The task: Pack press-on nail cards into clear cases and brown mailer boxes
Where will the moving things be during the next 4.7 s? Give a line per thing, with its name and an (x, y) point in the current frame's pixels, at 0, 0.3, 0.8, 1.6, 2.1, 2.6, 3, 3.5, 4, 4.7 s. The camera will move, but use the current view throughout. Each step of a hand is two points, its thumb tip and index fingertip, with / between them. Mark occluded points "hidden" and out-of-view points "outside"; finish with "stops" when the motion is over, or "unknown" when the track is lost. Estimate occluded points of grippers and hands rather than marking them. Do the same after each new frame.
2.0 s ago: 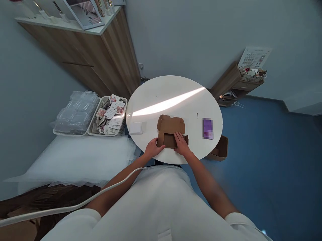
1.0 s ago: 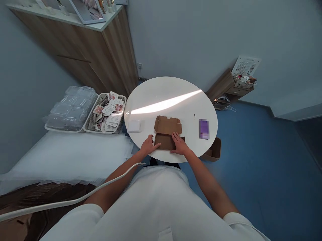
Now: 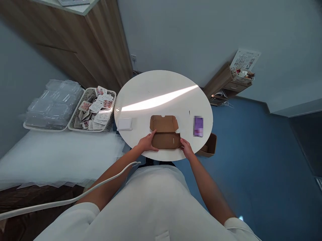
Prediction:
brown cardboard mailer box: (165, 134) (167, 132) (170, 130) (172, 127) (170, 125) stops
white foam-wrapped packet: (125, 124) (125, 124) (125, 124) (125, 124) (125, 124) (125, 124) (123, 124) (122, 123) (154, 129) (180, 133)
left hand: (158, 151)/(156, 131) (161, 149)/(158, 130) (168, 147)/(161, 128) (164, 145)/(160, 137) (162, 143)/(158, 136) (133, 138)/(128, 135) (120, 129)/(118, 127) (123, 130)/(122, 127) (148, 133)/(145, 131) (165, 139)/(166, 132)
right hand: (181, 139)/(179, 138) (181, 144)/(181, 135) (181, 138)/(180, 134) (181, 139)/(181, 134) (180, 137)/(180, 133) (157, 135)/(156, 132) (132, 126)/(135, 126) (131, 127)/(133, 124) (160, 133)/(159, 128) (177, 137)/(173, 135)

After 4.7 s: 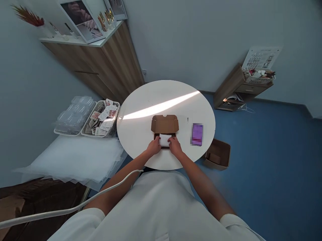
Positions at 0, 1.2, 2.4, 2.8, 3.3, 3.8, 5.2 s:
brown cardboard mailer box: (165, 130) (165, 130) (167, 137) (166, 135) (167, 132) (168, 134) (162, 141)
white foam-wrapped packet: (165, 141) (155, 143) (155, 143) (155, 143) (155, 143) (155, 143) hidden
left hand: (159, 146)/(161, 139) (152, 134)/(156, 136) (148, 131)/(158, 136) (148, 128)/(157, 134) (145, 126)/(157, 128) (148, 125)/(159, 132) (153, 144)/(150, 140)
right hand: (172, 145)/(168, 142) (183, 137)/(181, 136) (185, 132)/(178, 134) (183, 130)/(177, 132) (185, 126)/(177, 125) (185, 127)/(178, 129) (171, 145)/(175, 141)

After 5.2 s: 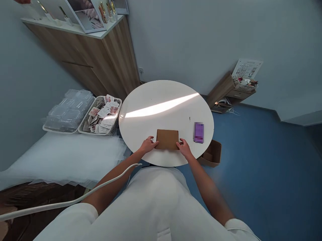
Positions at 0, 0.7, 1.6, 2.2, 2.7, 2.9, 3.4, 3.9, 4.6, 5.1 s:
brown cardboard mailer box: (168, 139) (168, 142) (166, 143) (166, 142) (166, 143) (167, 144) (166, 144) (168, 145) (172, 153) (173, 157)
left hand: (159, 142)/(155, 138) (157, 145)/(155, 140) (156, 149)/(153, 136) (153, 141)/(155, 135) (153, 142)/(155, 135) (154, 139)/(155, 136) (153, 143)/(153, 139) (155, 151)/(156, 143) (163, 152)/(159, 144) (179, 154)/(173, 145)
right hand: (177, 142)/(179, 139) (173, 146)/(175, 145) (173, 149)/(176, 142) (177, 138)/(177, 145) (176, 138)/(174, 144) (176, 139)/(173, 143) (175, 148)/(175, 143) (176, 156)/(177, 149) (178, 152)/(182, 147) (192, 156)/(193, 150)

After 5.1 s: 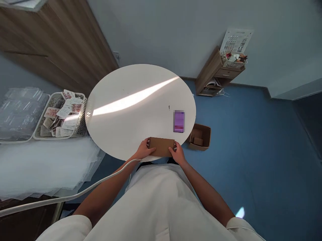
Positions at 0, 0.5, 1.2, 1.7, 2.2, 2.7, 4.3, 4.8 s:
brown cardboard mailer box: (162, 147) (190, 149) (201, 136) (201, 136) hidden hidden hidden hidden
right hand: (170, 148)/(173, 141) (218, 149)/(219, 147) (212, 151)/(212, 147) (167, 141)/(166, 136) (116, 159)/(118, 155) (99, 145)/(99, 144) (57, 131)/(65, 128) (64, 132)/(69, 129)

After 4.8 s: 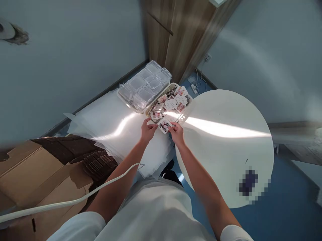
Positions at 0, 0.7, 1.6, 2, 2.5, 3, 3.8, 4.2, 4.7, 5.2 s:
white card with dark press-on nails: (164, 125) (206, 172) (218, 187) (216, 189) (206, 180) (189, 161) (184, 153) (183, 145) (182, 141) (182, 141)
left hand: (158, 125)/(152, 119) (202, 176)/(199, 170) (218, 188)/(212, 184) (215, 188)/(211, 179) (203, 188)/(205, 171) (185, 164)/(187, 152) (179, 155)/(179, 147) (177, 150)/(178, 141) (176, 145)/(178, 136) (176, 145)/(177, 136)
right hand: (169, 126)/(169, 123) (216, 175)/(213, 167) (224, 197)/(226, 182) (221, 204)/(225, 186) (209, 194)/(213, 179) (192, 172)/(197, 158) (190, 164)/(192, 156) (186, 155)/(189, 148) (185, 151)/(188, 144) (184, 153)/(188, 145)

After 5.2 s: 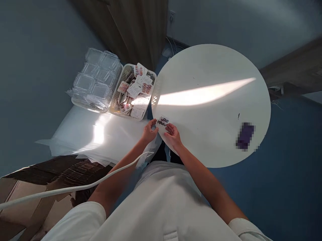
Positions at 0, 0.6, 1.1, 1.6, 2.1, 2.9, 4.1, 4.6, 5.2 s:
clear plastic case: hidden hidden hidden hidden hidden (97, 99) (148, 188) (187, 183) (218, 159)
left hand: (157, 128)/(156, 119) (155, 155)/(151, 147) (141, 175)/(139, 165) (124, 176)/(122, 165) (97, 128)/(93, 119) (98, 108)/(91, 99) (138, 197)/(138, 179) (179, 185)/(176, 172) (212, 160)/(206, 153)
right hand: (165, 133)/(169, 124) (175, 153)/(174, 140) (160, 165)/(159, 157) (137, 166)/(138, 159) (114, 123)/(116, 115) (103, 106)/(105, 102) (160, 189)/(158, 175) (202, 196)/(201, 174) (216, 171)/(223, 152)

